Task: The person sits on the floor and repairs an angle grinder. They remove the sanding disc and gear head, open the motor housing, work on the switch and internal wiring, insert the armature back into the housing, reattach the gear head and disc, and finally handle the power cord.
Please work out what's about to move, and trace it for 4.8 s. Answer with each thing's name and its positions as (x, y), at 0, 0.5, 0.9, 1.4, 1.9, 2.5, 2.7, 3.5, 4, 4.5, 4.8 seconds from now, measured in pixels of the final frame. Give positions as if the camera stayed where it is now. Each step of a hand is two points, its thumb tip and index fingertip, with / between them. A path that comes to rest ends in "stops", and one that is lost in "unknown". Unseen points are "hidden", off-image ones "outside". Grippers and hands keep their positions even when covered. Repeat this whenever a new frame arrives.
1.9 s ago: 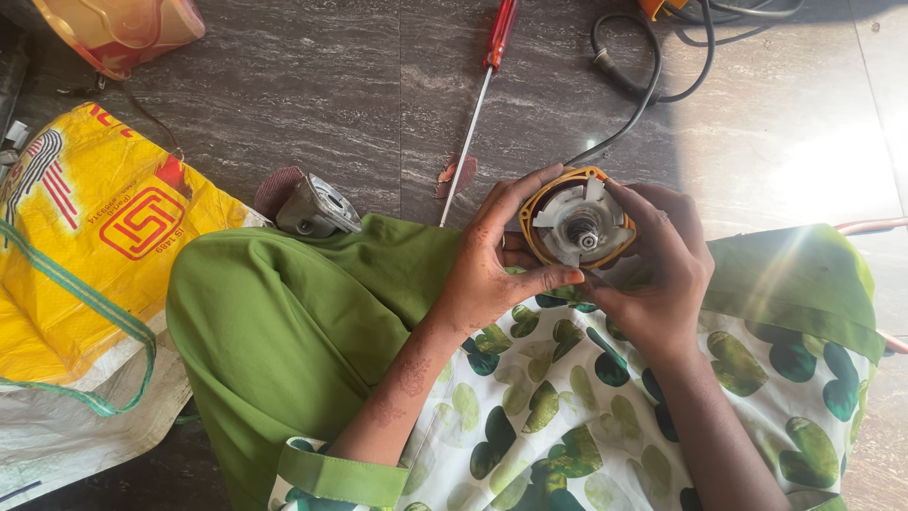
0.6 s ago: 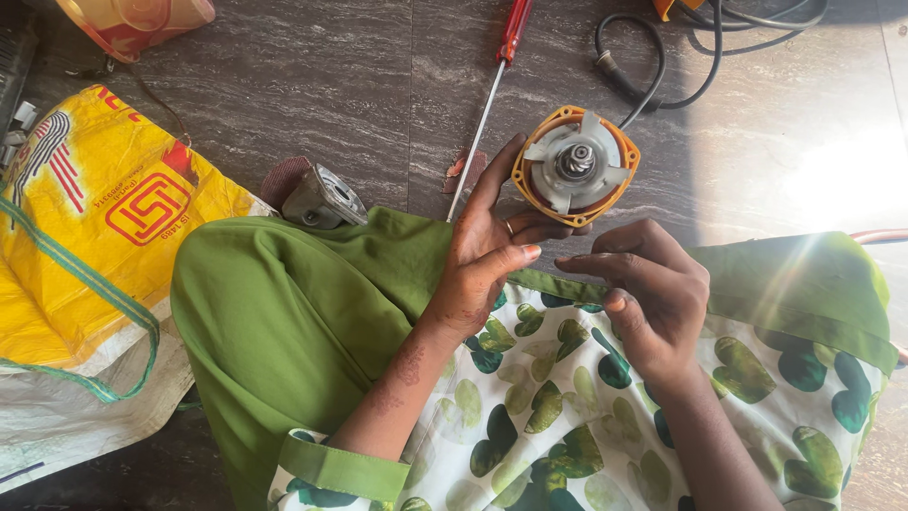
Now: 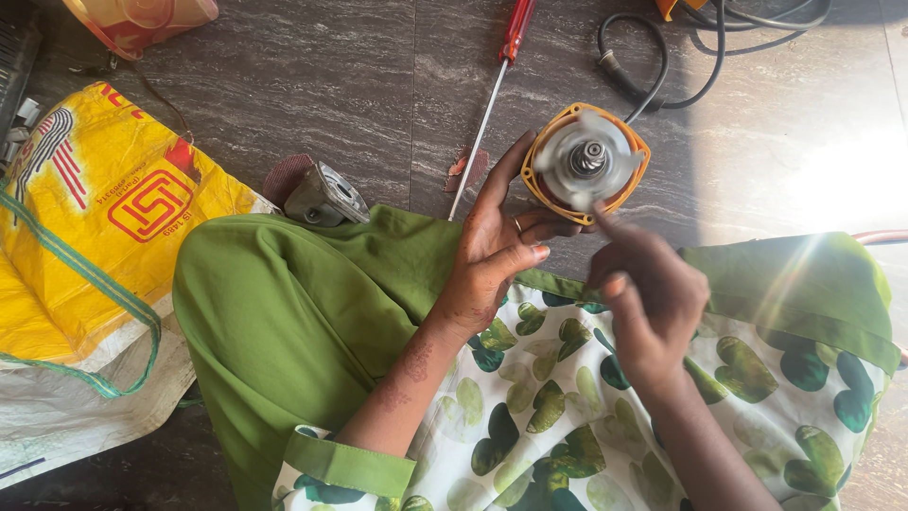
yellow angle grinder motor body: (585, 165) (597, 170) (595, 171) (573, 167) (573, 230) (615, 237) (630, 217) (679, 192) (679, 191) (670, 192) (665, 191)
grey metal gear head with sanding disc: (319, 193) (319, 193) (319, 193) (319, 193) (319, 193) (333, 188) (340, 189) (359, 179) (378, 171) (371, 155) (374, 155)
left hand: (539, 257)/(528, 136) (540, 258)/(543, 140) (541, 258)/(541, 141) (524, 247)/(522, 138) (524, 254)/(547, 174) (364, 223)/(296, 144) (352, 226)/(308, 155) (365, 189)/(331, 157) (351, 175)/(344, 107) (361, 141)/(337, 160) (366, 130)/(345, 151)
right hand: (608, 275)/(588, 258) (692, 222)/(659, 170) (563, 307)/(553, 281) (625, 245)/(653, 181) (543, 287)/(617, 161) (563, 293)/(669, 186) (575, 275)/(684, 169) (675, 217)/(788, 164) (673, 215)/(787, 162) (657, 224)/(776, 162) (618, 233)/(740, 154)

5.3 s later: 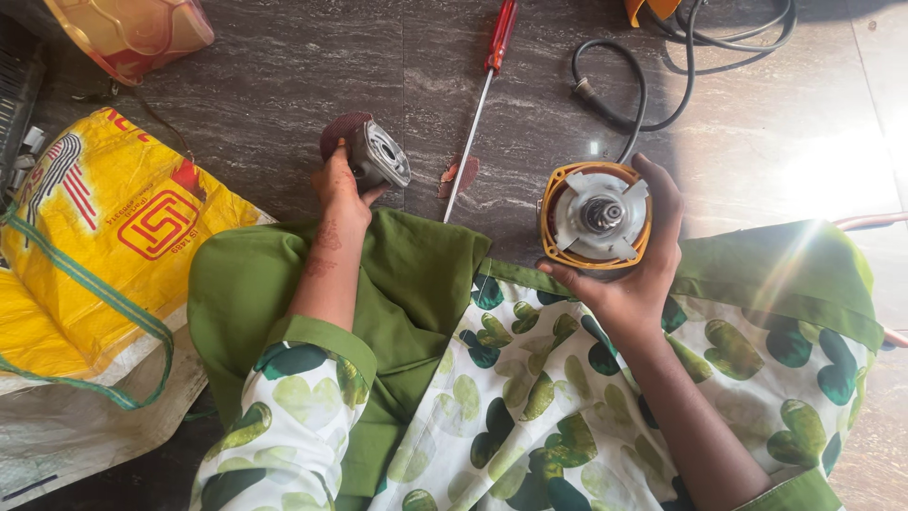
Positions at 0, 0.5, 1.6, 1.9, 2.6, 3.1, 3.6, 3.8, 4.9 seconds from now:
yellow angle grinder motor body: (596, 216) (552, 233) (559, 233) (564, 238) (585, 248) (577, 236) (583, 221) (588, 202) (579, 237)
grey metal gear head with sanding disc: (369, 153) (373, 113) (497, 234) (517, 232) (564, 225) (598, 159) (625, 141) (632, 113) (567, 169)
left hand: (340, 129)/(341, 146) (364, 112)/(304, 80) (512, 261)/(426, 220) (539, 267)/(461, 231) (581, 264)/(509, 203) (594, 219)/(525, 106) (611, 246)/(543, 92) (621, 209)/(559, 68) (557, 270)/(554, 213)
right hand: (538, 264)/(646, 168) (505, 271)/(601, 178) (510, 257)/(580, 182) (511, 254)/(574, 183) (530, 248)/(595, 177) (518, 232)/(604, 151) (551, 213)/(604, 145) (566, 204)/(604, 134) (526, 253)/(632, 161)

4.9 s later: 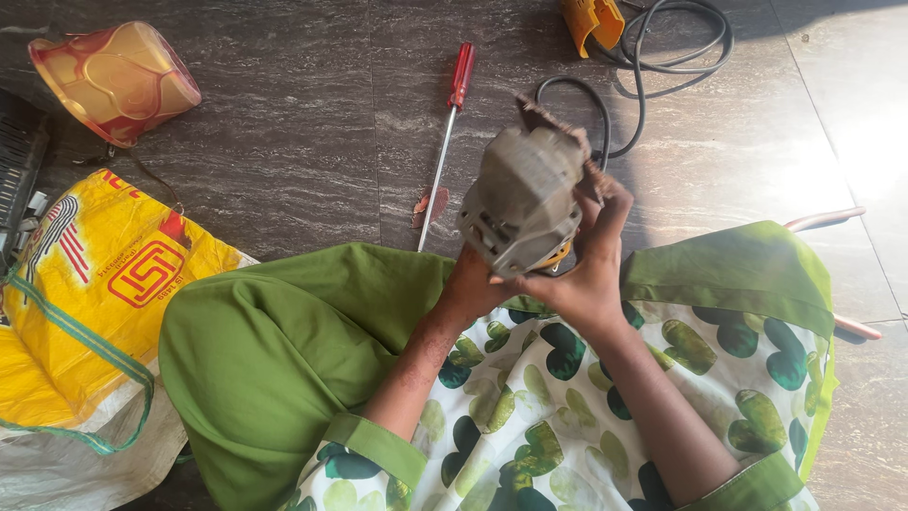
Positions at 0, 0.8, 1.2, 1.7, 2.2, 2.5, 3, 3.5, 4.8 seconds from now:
yellow angle grinder motor body: (553, 255) (530, 248) (527, 240) (526, 238) (529, 241) (540, 248) (521, 248) (519, 231) (510, 225)
grey metal gear head with sanding disc: (528, 192) (470, 233) (440, 237) (441, 242) (444, 232) (465, 265) (430, 224) (428, 224) (416, 216)
left hand: (539, 289)/(531, 234) (529, 275)/(517, 238) (526, 282)/(513, 247) (525, 286)/(509, 240) (534, 285)/(519, 245) (528, 281)/(516, 243) (525, 266)/(512, 227) (526, 275)/(510, 234) (516, 272)/(513, 244)
right hand: (500, 274)/(590, 180) (557, 323)/(557, 275) (563, 274)/(570, 202) (509, 268)/(510, 146) (611, 267)/(587, 217) (535, 249)/(501, 182) (535, 298)/(501, 244) (522, 235)/(510, 165) (657, 161)/(613, 166)

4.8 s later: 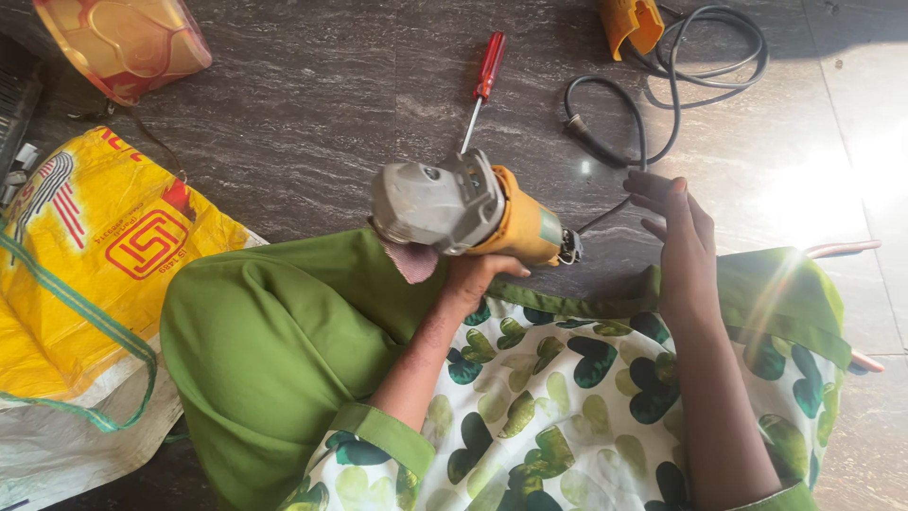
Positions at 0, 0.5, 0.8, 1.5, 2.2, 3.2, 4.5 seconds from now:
yellow angle grinder motor body: (524, 224) (448, 208) (426, 206) (421, 207) (408, 219) stops
grey metal gear head with sanding disc: (431, 207) (330, 199) (333, 176) (335, 188) stops
black power cord: (675, 108) (672, 105) (679, 121) (681, 132) (682, 141) (765, 127) (760, 293)
left hand: (523, 271)/(522, 243) (461, 242)/(462, 237) (437, 221)/(431, 216) (439, 206)/(426, 200) (520, 266)/(488, 225) (671, 221)/(646, 148) (593, 376)/(628, 327)
right hand: (684, 175)/(635, 175) (616, 173)/(621, 158) (594, 242)/(605, 235) (591, 243)/(591, 233) (576, 261)/(575, 247) outside (715, 241)/(728, 213)

